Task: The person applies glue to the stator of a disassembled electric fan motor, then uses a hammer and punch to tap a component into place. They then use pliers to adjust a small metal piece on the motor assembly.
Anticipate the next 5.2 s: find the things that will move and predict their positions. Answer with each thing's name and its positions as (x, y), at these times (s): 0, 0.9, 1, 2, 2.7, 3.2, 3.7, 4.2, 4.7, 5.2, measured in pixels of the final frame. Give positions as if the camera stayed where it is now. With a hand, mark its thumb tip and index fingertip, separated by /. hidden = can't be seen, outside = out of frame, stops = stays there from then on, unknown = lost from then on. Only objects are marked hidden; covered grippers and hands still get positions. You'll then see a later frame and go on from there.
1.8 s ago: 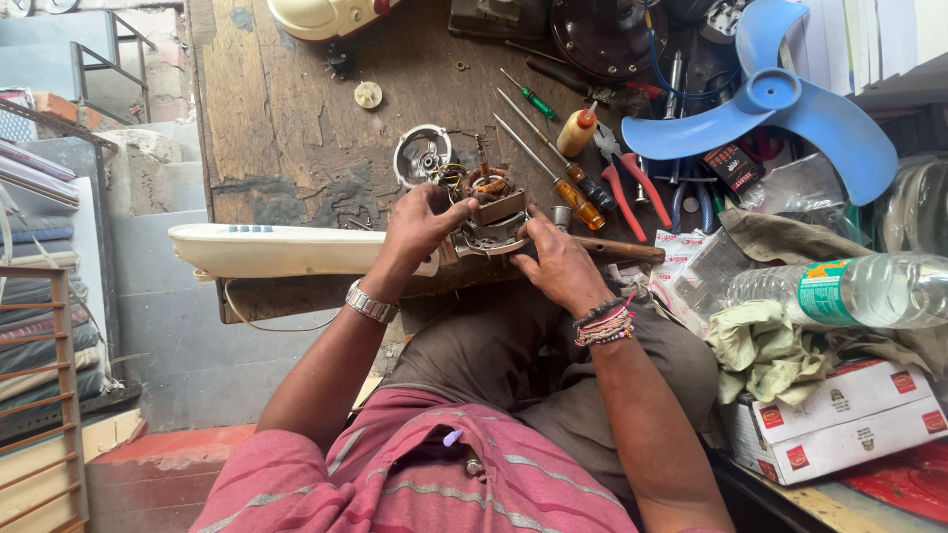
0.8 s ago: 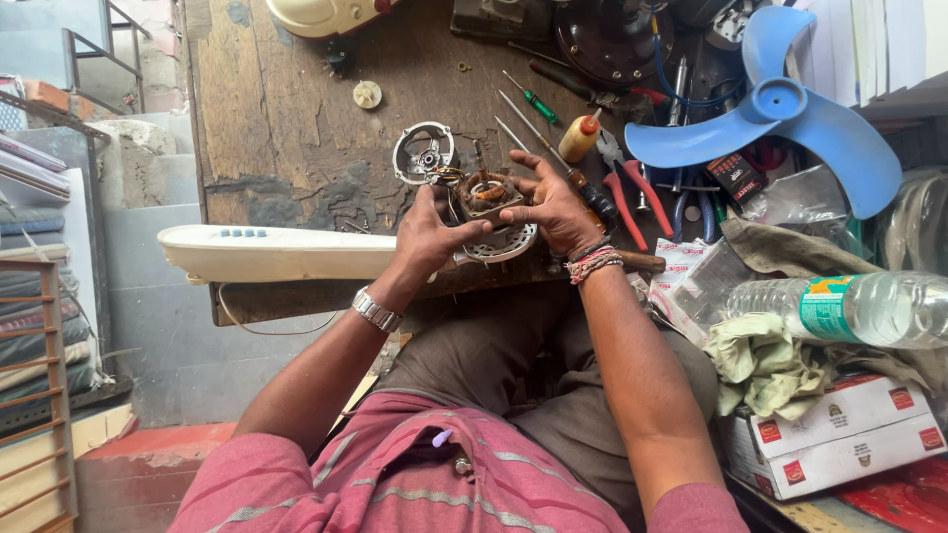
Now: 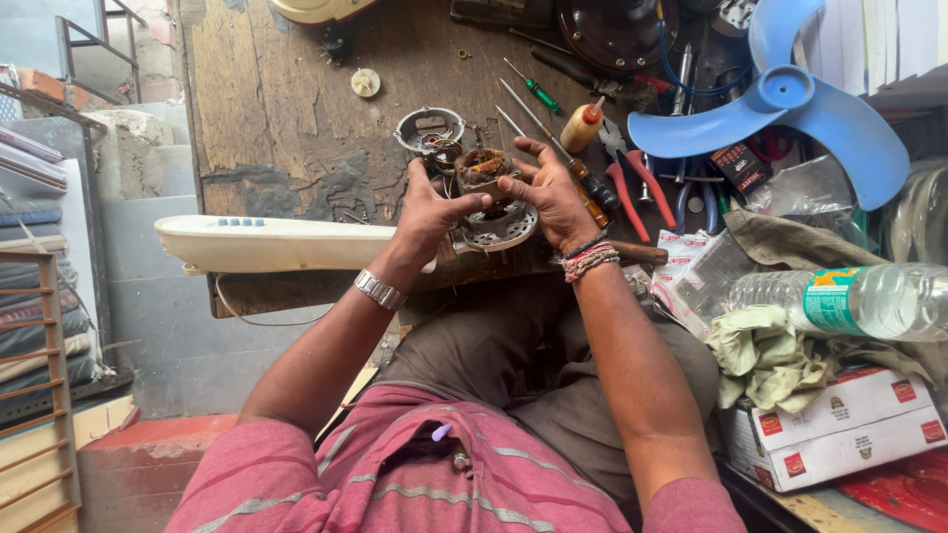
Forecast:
small squeeze bottle with red cap: (581, 127) (586, 128) (587, 128) (568, 226) (596, 220) (568, 221) stops
right hand: (506, 183)/(517, 143) (573, 148)/(605, 116) (573, 141)/(602, 116) (553, 244)/(575, 207) (582, 235)/(618, 195) (551, 240)/(592, 200) stops

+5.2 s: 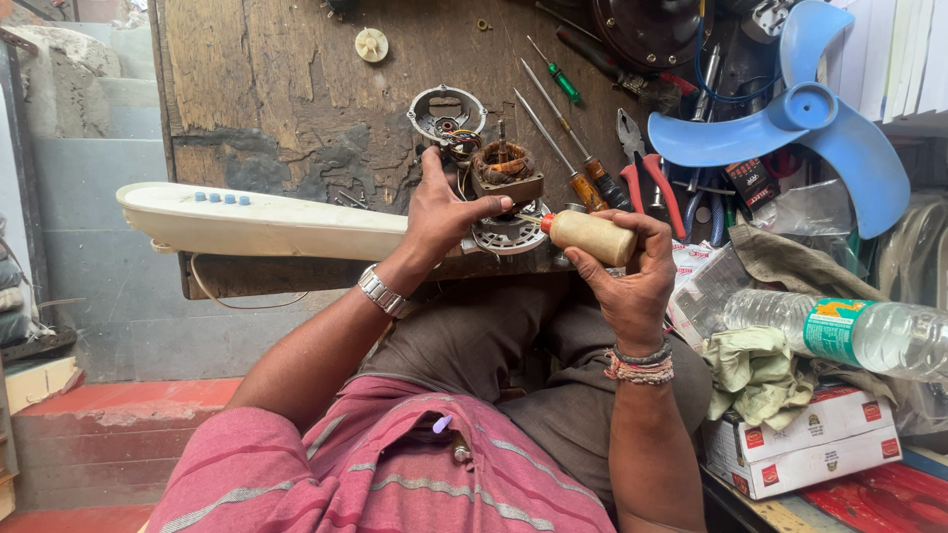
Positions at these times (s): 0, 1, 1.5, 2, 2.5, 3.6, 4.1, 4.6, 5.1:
small squeeze bottle with red cap: (590, 237) (596, 227) (592, 225) (621, 223) (656, 143) (625, 143) stops
ball-peen hammer with wooden handle: (560, 258) (560, 258) (560, 258) (560, 258) (560, 258) (597, 235) (538, 27) (517, 55) (522, 59)
right hand: (569, 254)/(616, 218) (577, 248)/(627, 210) (573, 246)/(623, 208) (620, 240)/(655, 213) (638, 160)/(692, 131) (602, 243)/(607, 221) (542, 56)/(554, 22) (538, 77)/(533, 50) (537, 76)/(537, 49)

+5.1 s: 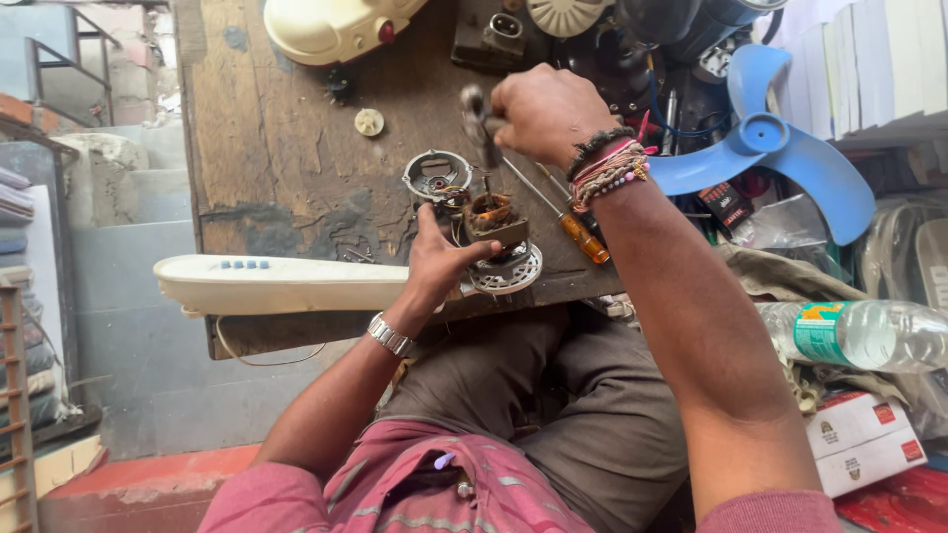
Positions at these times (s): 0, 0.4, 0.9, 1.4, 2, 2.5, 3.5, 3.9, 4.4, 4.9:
fan motor with copper-wound stator: (495, 224) (497, 223) (492, 237) (494, 241) (496, 239) (504, 254) (511, 259) (509, 246) (502, 242) (501, 239)
ball-peen hammer with wooden handle: (486, 124) (494, 129) (540, 185) (542, 193) stops
white fan stand with blue buttons: (281, 284) (281, 284) (281, 284) (277, 292) (280, 286) (279, 284) (289, 266) (298, 268) (299, 287) (299, 287)
round silver motor end cover: (437, 175) (440, 171) (435, 188) (448, 224) (448, 224) (448, 224) (448, 224) (448, 224) (472, 213) hidden
left hand: (497, 245)/(441, 201) (495, 247)/(444, 209) (468, 220)/(449, 205) (482, 300)/(451, 262) (486, 304)/(447, 245) (469, 306)/(455, 258) (466, 300)/(465, 255) (465, 295)/(460, 251) (491, 235)/(457, 212) (498, 245)/(494, 163)
right hand: (502, 137)/(499, 115) (507, 144)/(503, 118) (539, 200)/(547, 183) (490, 255)/(494, 194) (506, 266)/(498, 217) (512, 294)/(518, 221) (513, 310)/(576, 233) (522, 287)/(520, 265) (494, 291)/(560, 252) (503, 291)/(545, 243)

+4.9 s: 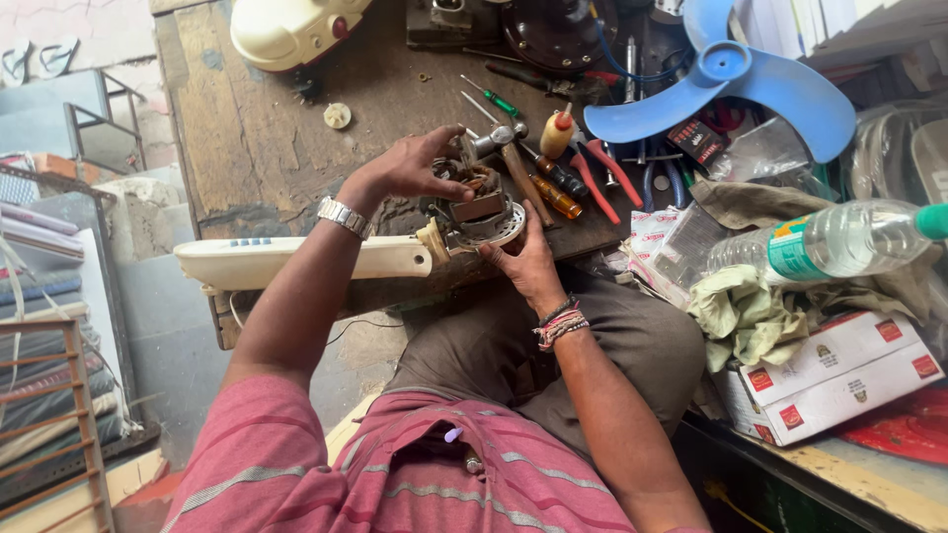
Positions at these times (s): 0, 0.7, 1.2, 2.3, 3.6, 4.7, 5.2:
ball-peen hammer with wooden handle: (512, 157) (512, 157) (512, 157) (520, 156) (463, 80) (455, 48) (455, 51)
white fan stand with blue buttons: (286, 261) (280, 248) (276, 248) (293, 254) (282, 255) (282, 243) (283, 240)
left hand: (471, 201)/(461, 126) (479, 190)/(453, 162) (477, 199)/(456, 168) (482, 243)/(468, 175) stops
right hand: (483, 247)/(526, 200) (484, 231)/(532, 193) (484, 230)/(531, 189) (531, 205)/(538, 162) (491, 75)/(479, 64) (490, 70)/(486, 44) (488, 73)/(486, 44)

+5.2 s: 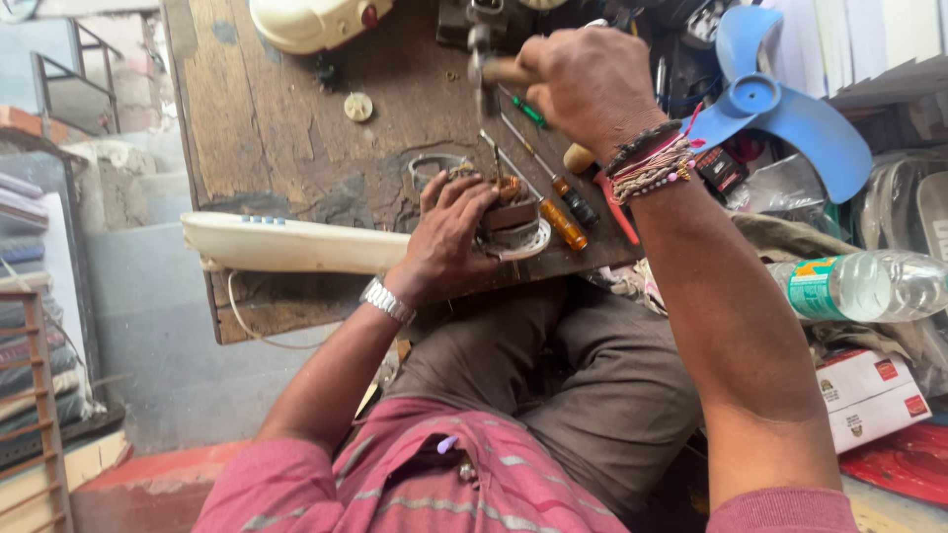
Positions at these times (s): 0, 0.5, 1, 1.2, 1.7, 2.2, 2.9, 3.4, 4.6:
ball-peen hammer with wooden handle: (498, 70) (506, 99) (528, 75) (539, 123) (541, 149) stops
right hand: (528, 95)/(530, 66) (539, 104)/(530, 80) (548, 104)/(557, 78) (555, 135)/(568, 122) (546, 260)/(555, 253) (515, 268)/(508, 277) (524, 261)/(510, 278) (509, 257)/(499, 259) (507, 227)/(510, 177)

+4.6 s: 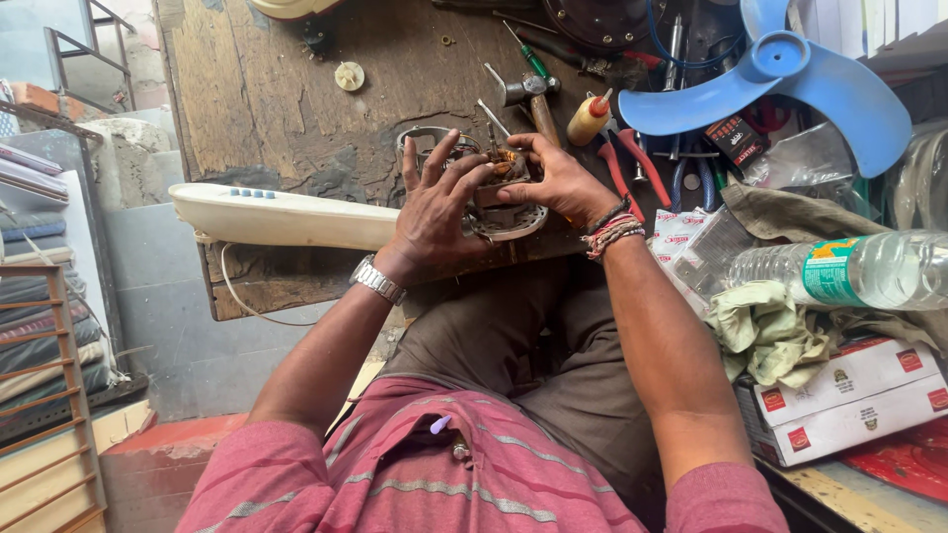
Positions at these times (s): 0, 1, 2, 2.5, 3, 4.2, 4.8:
left hand: (496, 244)/(489, 166) (487, 239)/(480, 182) (487, 237)/(479, 183) (485, 239)/(481, 182) (483, 239)/(482, 180) (484, 237)/(482, 179) (495, 213)/(482, 155)
right hand: (499, 195)/(503, 143) (494, 222)/(505, 143) (493, 220)/(504, 145) (512, 165)/(499, 150) (518, 179)/(521, 149) (513, 170)/(502, 158) (508, 240)/(512, 247)

